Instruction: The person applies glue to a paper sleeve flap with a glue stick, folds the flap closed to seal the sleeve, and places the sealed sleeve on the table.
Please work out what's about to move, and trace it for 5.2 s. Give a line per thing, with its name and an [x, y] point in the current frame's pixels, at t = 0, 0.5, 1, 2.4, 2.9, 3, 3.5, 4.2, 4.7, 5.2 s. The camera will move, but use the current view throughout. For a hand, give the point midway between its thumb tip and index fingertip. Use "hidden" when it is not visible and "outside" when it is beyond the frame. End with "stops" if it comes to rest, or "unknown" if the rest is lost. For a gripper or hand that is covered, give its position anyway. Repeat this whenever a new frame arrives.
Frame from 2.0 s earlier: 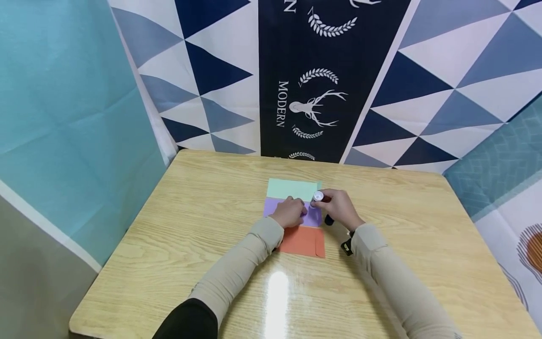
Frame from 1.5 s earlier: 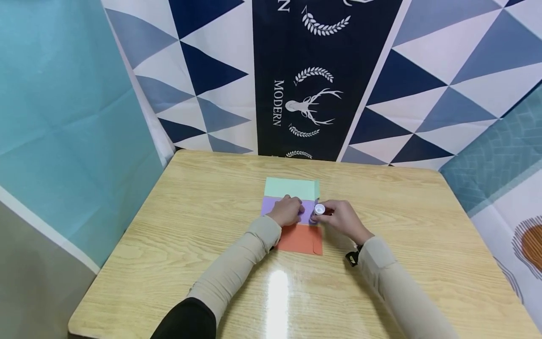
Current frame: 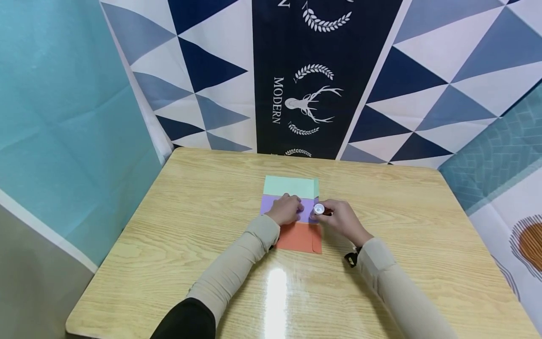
glue stick: [317, 212] [330, 205] [335, 205] stops
right hand: [322, 214] [335, 205] [342, 204] stops

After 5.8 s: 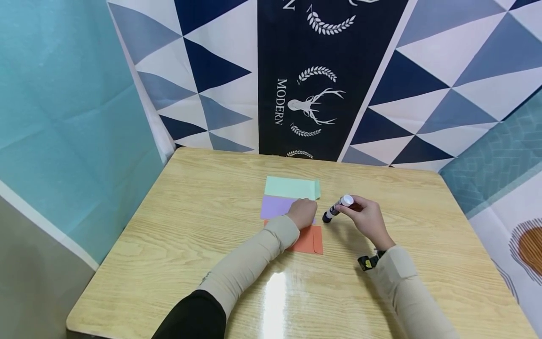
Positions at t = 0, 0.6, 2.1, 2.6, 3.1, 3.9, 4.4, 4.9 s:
left hand: [320, 214] [319, 215] [319, 214] [317, 217] [319, 217] [311, 202] [303, 191] [302, 190]

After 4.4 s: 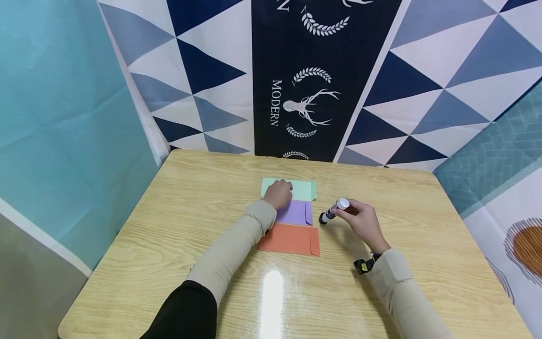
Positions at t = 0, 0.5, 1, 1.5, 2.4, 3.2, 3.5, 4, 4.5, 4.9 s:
glue stick: [335, 209] [335, 208] [332, 207] [333, 205] [329, 180] [314, 173] [313, 174] [311, 179] [312, 189] [316, 185]
right hand: [343, 208] [341, 208] [338, 206] [340, 203] [338, 176] [320, 172] [320, 174] [316, 181] [317, 191] [322, 187]

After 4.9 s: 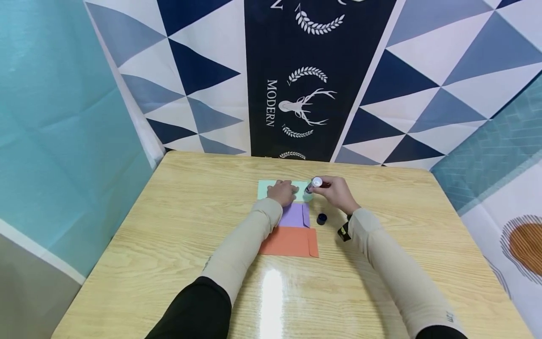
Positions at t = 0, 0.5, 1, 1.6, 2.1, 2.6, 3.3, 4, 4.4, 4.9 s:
glue stick: [313, 186] [310, 177] [308, 175] [308, 185] [313, 185] [310, 177] [308, 185] [310, 195] [316, 191] [320, 188]
right hand: [320, 187] [315, 178] [313, 176] [313, 189] [318, 186] [315, 178] [313, 186] [316, 196] [321, 191] [325, 189]

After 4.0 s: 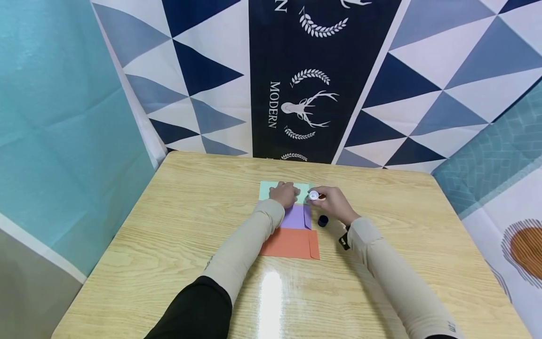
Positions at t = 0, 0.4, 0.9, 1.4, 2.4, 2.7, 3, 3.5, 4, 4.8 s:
glue stick: [312, 197] [317, 192] [321, 190] [326, 190] [331, 191] [331, 191] [330, 191] stops
left hand: [308, 195] [306, 197] [306, 198] [307, 195] [320, 192] [316, 190] [314, 190] [312, 198] [314, 198] [316, 196]
right hand: [317, 198] [322, 193] [326, 191] [331, 191] [337, 190] [336, 191] stops

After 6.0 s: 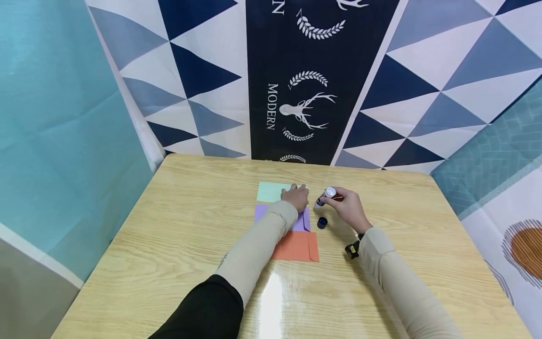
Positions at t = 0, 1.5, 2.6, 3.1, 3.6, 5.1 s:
left hand: [317, 197] [315, 198] [314, 201] [313, 202] [311, 200] [315, 211]

